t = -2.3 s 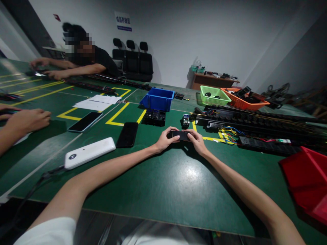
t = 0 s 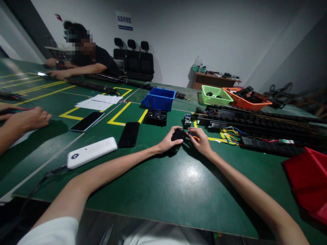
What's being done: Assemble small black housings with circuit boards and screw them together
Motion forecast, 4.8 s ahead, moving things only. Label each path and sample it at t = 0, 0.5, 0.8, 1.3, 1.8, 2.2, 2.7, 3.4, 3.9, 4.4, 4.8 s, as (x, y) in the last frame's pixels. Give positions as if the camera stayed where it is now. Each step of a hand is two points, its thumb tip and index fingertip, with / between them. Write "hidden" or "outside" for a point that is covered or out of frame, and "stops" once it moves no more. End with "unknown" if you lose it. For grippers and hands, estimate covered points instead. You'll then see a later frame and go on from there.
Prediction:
left hand: (183, 141)/(182, 128) (180, 137)/(176, 129) (179, 138)/(179, 128) (179, 136)/(176, 128) (178, 137)/(178, 130) (179, 138)/(179, 130) (180, 139)/(180, 131) (181, 141)/(183, 132) (180, 139)/(181, 130) (180, 136)/(182, 129) (179, 135)/(181, 128)
right hand: (190, 136)/(188, 131) (193, 142)/(192, 137) (197, 141)/(196, 137) (205, 140)/(204, 136) (202, 142)/(203, 138) (203, 141)/(203, 137) (204, 143)/(204, 140) (205, 141)/(205, 138) (203, 139)/(202, 138) (204, 135)/(204, 134) (201, 137)/(202, 136)

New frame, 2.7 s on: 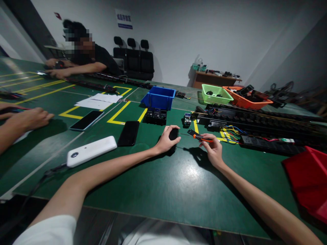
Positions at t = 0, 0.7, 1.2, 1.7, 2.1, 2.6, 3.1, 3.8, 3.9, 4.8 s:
left hand: (180, 138)/(180, 129) (181, 140)/(182, 131) (179, 138)/(180, 129) (180, 135)/(181, 128) stops
right hand: (204, 141)/(204, 139) (204, 140)/(204, 137) (202, 138)/(202, 137) (203, 134)/(203, 133) (201, 136)/(202, 135) (201, 135)/(202, 134) (199, 136)/(201, 136) (199, 134)/(198, 133) (200, 133)/(198, 133) (199, 132)/(201, 130)

